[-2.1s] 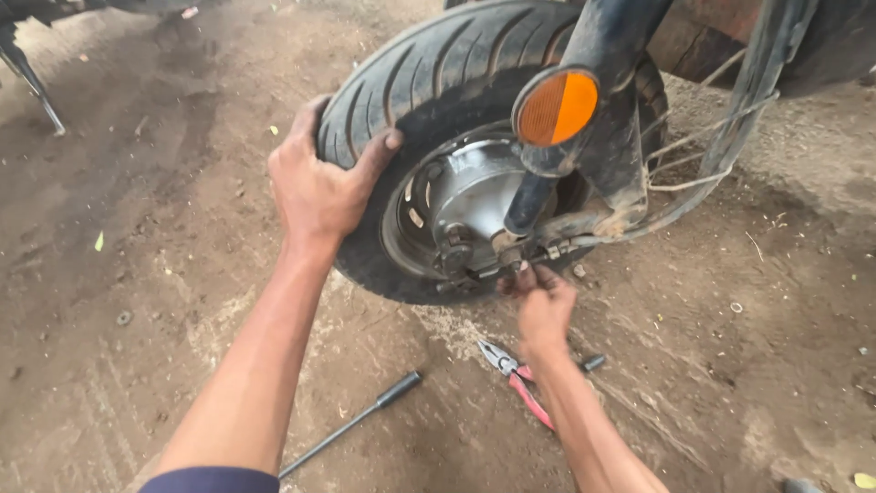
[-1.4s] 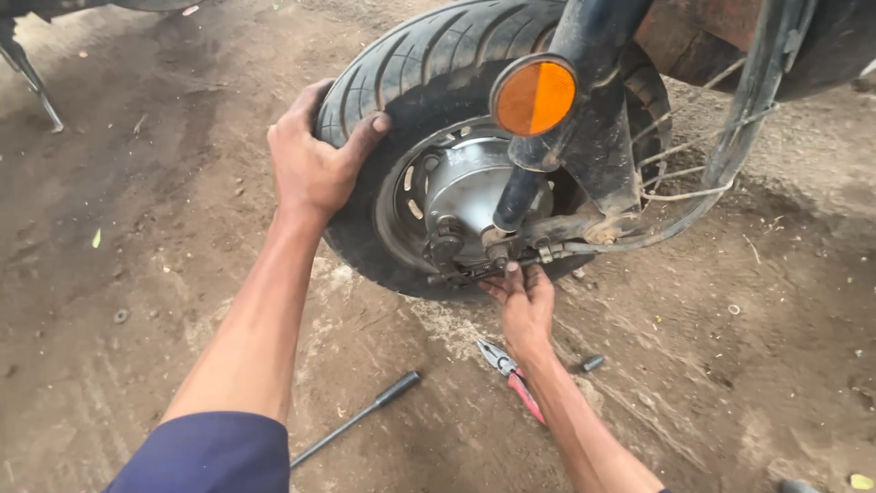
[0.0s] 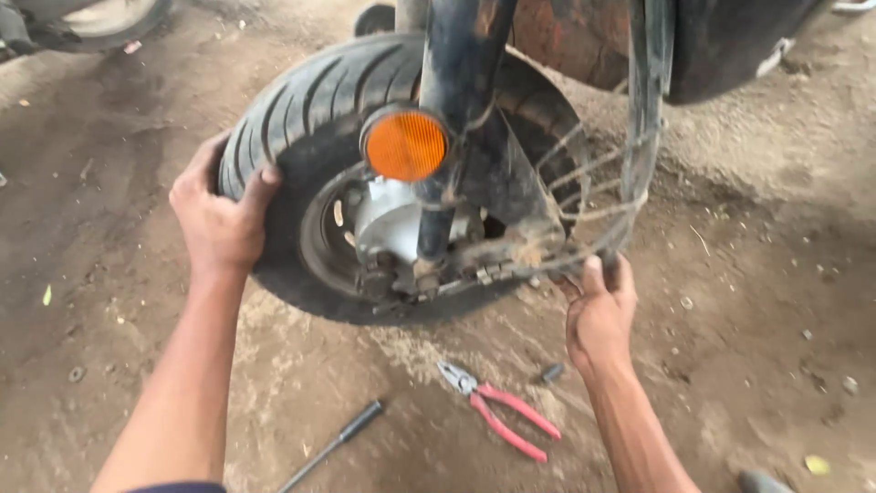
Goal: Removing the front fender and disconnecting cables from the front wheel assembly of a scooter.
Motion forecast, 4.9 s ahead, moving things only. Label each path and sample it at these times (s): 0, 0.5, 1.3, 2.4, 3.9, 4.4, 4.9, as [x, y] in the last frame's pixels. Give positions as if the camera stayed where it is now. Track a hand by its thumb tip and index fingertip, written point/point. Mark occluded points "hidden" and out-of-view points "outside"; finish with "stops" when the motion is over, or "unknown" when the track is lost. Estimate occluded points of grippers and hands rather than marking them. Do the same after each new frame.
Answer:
red-handled pliers: [487, 401] [488, 405] [544, 336] [548, 317] [514, 304] [525, 314] [527, 303]
scooter front wheel: [400, 194] [396, 202] [397, 207] [396, 207] [359, 219] [347, 219] [374, 208]
grey brake cable: [589, 260] [568, 257] [568, 257] [568, 253] [550, 251] [551, 241] [557, 237]
left hand: [281, 165]/[242, 132] [279, 166]/[237, 133] [281, 169]/[240, 138] [292, 177]/[238, 145] [269, 193]/[201, 155] [267, 194]/[197, 156] [282, 189]/[219, 150]
right hand: [597, 261]/[590, 254] [512, 455]/[520, 419] [547, 394]/[543, 379] [542, 334]/[534, 331] [497, 349]/[520, 335] [500, 346]/[518, 314] [515, 347]/[524, 300]

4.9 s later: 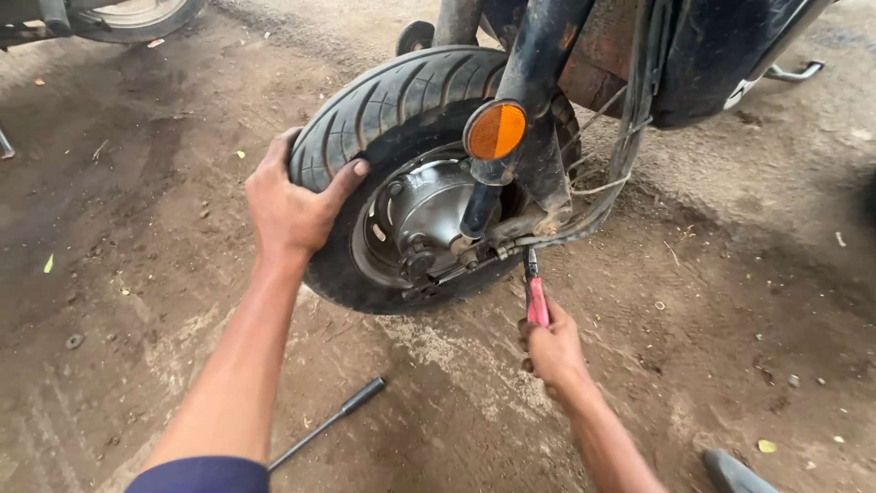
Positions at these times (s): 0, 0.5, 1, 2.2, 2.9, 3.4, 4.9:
red-handled pliers: [535, 294] [526, 294] [519, 291] [493, 458] stops
scooter front wheel: [431, 192] [447, 185] [433, 184] [439, 189] [455, 182] [463, 161] [451, 138]
grey brake cable: [564, 238] [565, 235] [558, 234] [601, 275] [611, 248] [620, 240] [619, 231]
left hand: [364, 166]/[305, 131] [370, 173]/[321, 137] [365, 182]/[315, 142] [330, 145]/[296, 140] [311, 154]/[305, 183] [325, 119]/[315, 114] [401, 88]/[329, 48]
right hand: [526, 330]/[532, 292] [514, 327]/[530, 285] [524, 297]/[512, 303] [641, 247]/[596, 238] [634, 215]/[607, 215] [634, 237]/[619, 235] [633, 225]/[608, 225]

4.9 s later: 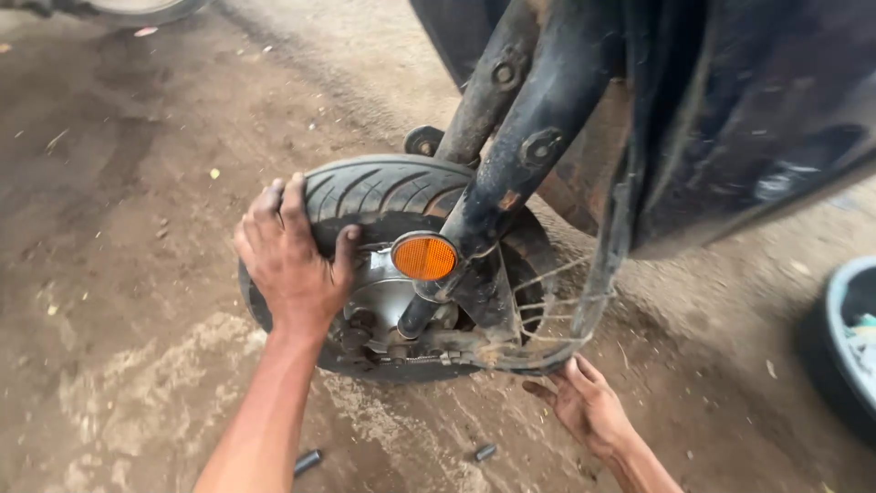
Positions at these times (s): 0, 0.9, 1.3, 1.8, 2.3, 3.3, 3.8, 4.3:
scooter front wheel: [400, 274] [416, 285] [420, 280] [422, 280] [414, 279] [412, 274] [392, 281] [364, 287]
grey brake cable: [554, 363] [554, 362] [558, 353] [572, 366] [571, 368] [610, 361] [610, 351] [612, 361]
left hand: [360, 221]/[295, 175] [372, 209]/[317, 186] [375, 218]/[317, 190] [355, 227]/[300, 200] [278, 265]/[235, 260] [278, 269]/[244, 262] [255, 276]/[214, 268] [260, 294]/[260, 284]
right hand: [570, 357]/[548, 350] [574, 349]/[528, 334] [567, 335]/[544, 329] [583, 349]/[563, 341] [585, 351]/[562, 347] [646, 352]/[601, 369] [614, 347]/[612, 380] [687, 422]/[681, 412]

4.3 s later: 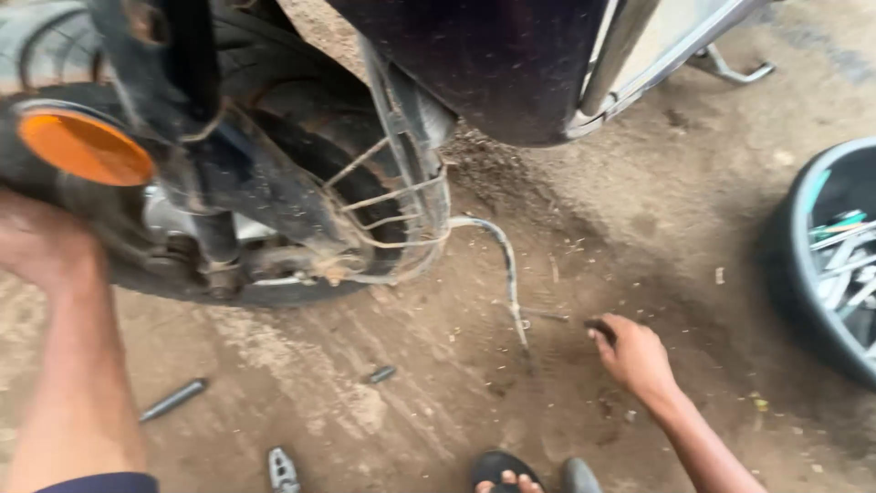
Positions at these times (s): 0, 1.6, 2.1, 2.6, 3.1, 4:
scooter front wheel: [205, 185] [230, 150] stops
long thin coil spring: [550, 316] hidden [394, 412] [399, 407] stops
small metal barrel pin: hidden [158, 303] [188, 313] [200, 375] [276, 443] [276, 443]
left hand: outside/[4, 173] [134, 292]/[189, 273] [177, 295]/[193, 293] [207, 345]/[211, 337] [265, 364]/[267, 352] [335, 281]/[350, 269]

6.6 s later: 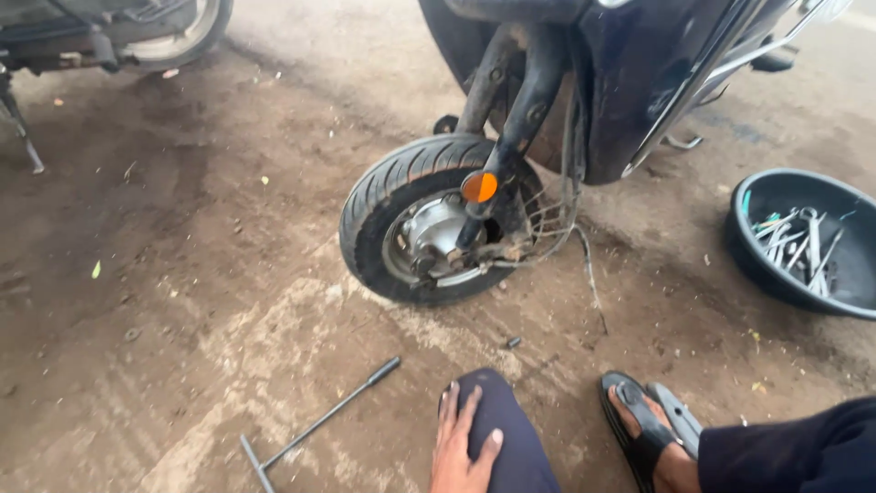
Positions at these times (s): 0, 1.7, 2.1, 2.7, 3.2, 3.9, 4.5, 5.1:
grey brake cable: [590, 271] [590, 271] [590, 271] [590, 271] [571, 284] [564, 288] [576, 274] [569, 279]
left hand: [497, 444]/[477, 397] [479, 443]/[435, 397] unknown

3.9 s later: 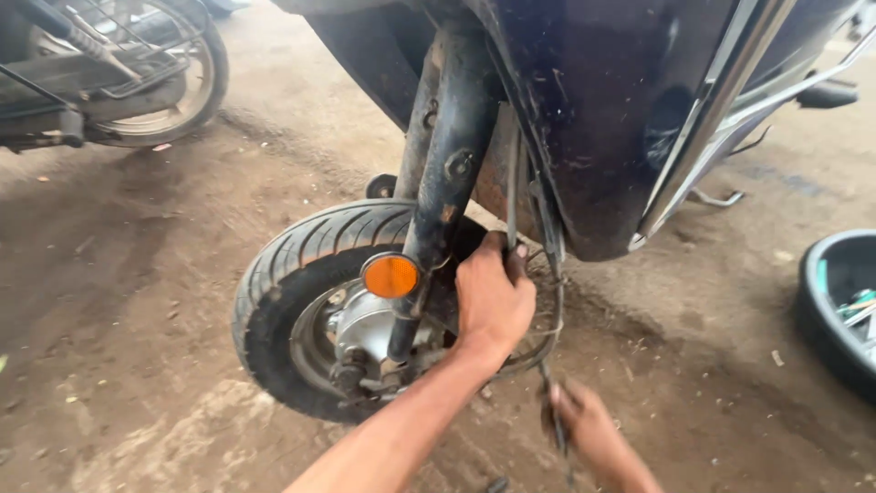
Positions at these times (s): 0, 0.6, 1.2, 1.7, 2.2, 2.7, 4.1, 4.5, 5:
grey brake cable: [554, 408] [568, 386] [554, 394] [514, 404] [484, 429] [556, 399] [560, 371] [573, 382] [519, 420]
left hand: [521, 253]/[515, 255] [533, 253]/[523, 257] [537, 224]/[537, 251] [513, 210]/[518, 250] [518, 213]/[509, 245] [510, 219]/[512, 259] [553, 241]/[539, 269] [545, 257]/[530, 263] [256, 143]/[268, 175]
right hand: [556, 396]/[551, 390] [576, 389]/[564, 392] [556, 399]/[563, 397] [539, 316]/[561, 279] [539, 378]/[551, 373] [574, 407]/[560, 406] [540, 349]/[552, 372] [547, 357]/[565, 378] [613, 277]/[619, 277]

